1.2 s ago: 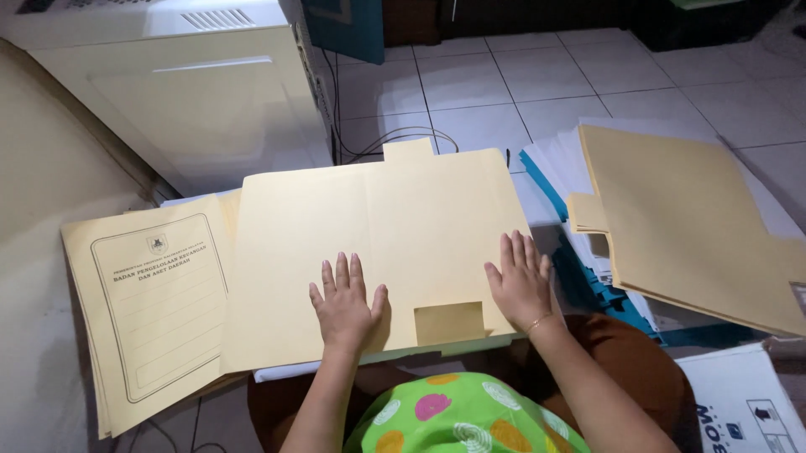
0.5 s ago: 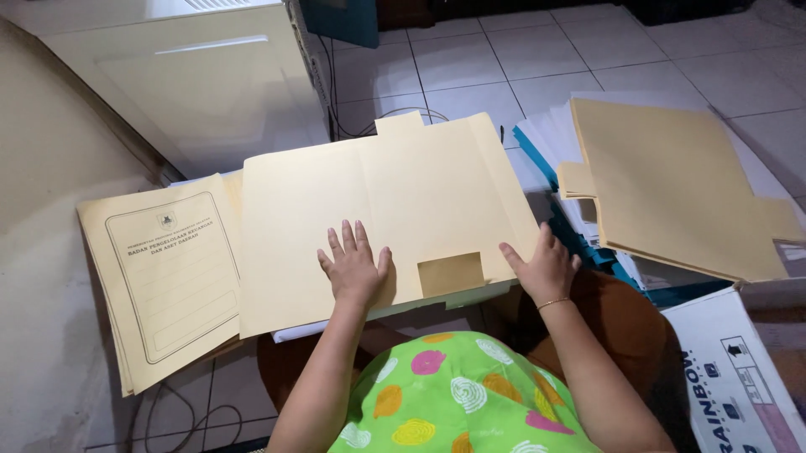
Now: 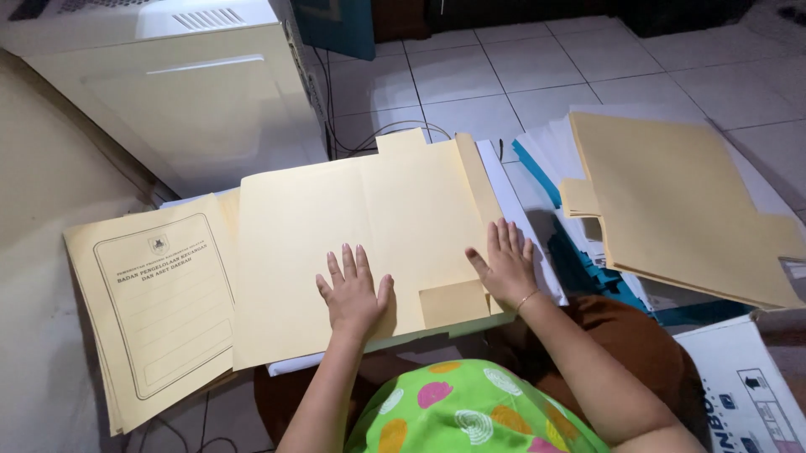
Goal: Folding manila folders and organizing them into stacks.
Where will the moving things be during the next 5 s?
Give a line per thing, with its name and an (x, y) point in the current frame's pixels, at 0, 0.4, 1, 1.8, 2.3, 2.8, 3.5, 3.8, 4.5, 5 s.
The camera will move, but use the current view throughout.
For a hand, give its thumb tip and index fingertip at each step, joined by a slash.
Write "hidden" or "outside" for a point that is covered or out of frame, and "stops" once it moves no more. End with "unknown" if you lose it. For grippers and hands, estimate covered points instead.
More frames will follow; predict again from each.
left hand: (387, 276)/(359, 250) (388, 279)/(358, 253) (387, 277)/(355, 249) (388, 274)/(358, 249) (388, 274)/(359, 249) (387, 274)/(358, 249) (386, 224)/(358, 221) (382, 146)/(367, 151) (449, 158)/(431, 138) (422, 157)/(398, 143)
right hand: (466, 244)/(492, 224) (443, 154)/(468, 144) (490, 292)/(513, 254) (448, 168)/(469, 153) (488, 271)/(505, 241) (442, 156)/(464, 142) (477, 258)/(497, 228) stops

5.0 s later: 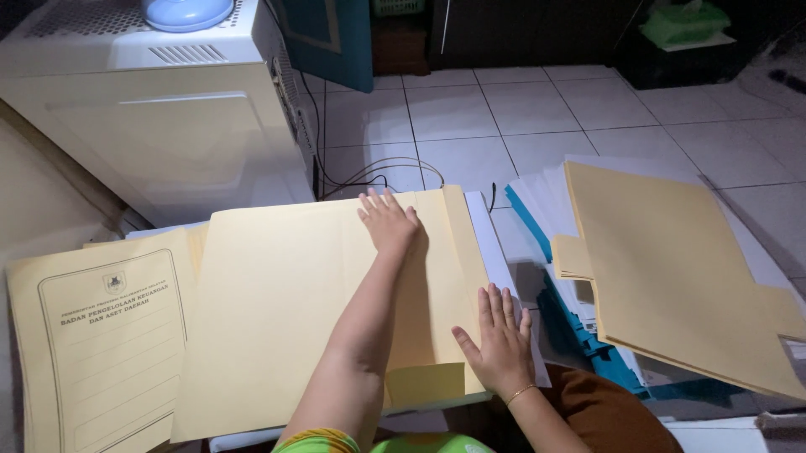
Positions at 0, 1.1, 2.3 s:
left hand: (409, 210)/(384, 193) (384, 237)/(350, 216) (384, 300)/(356, 269)

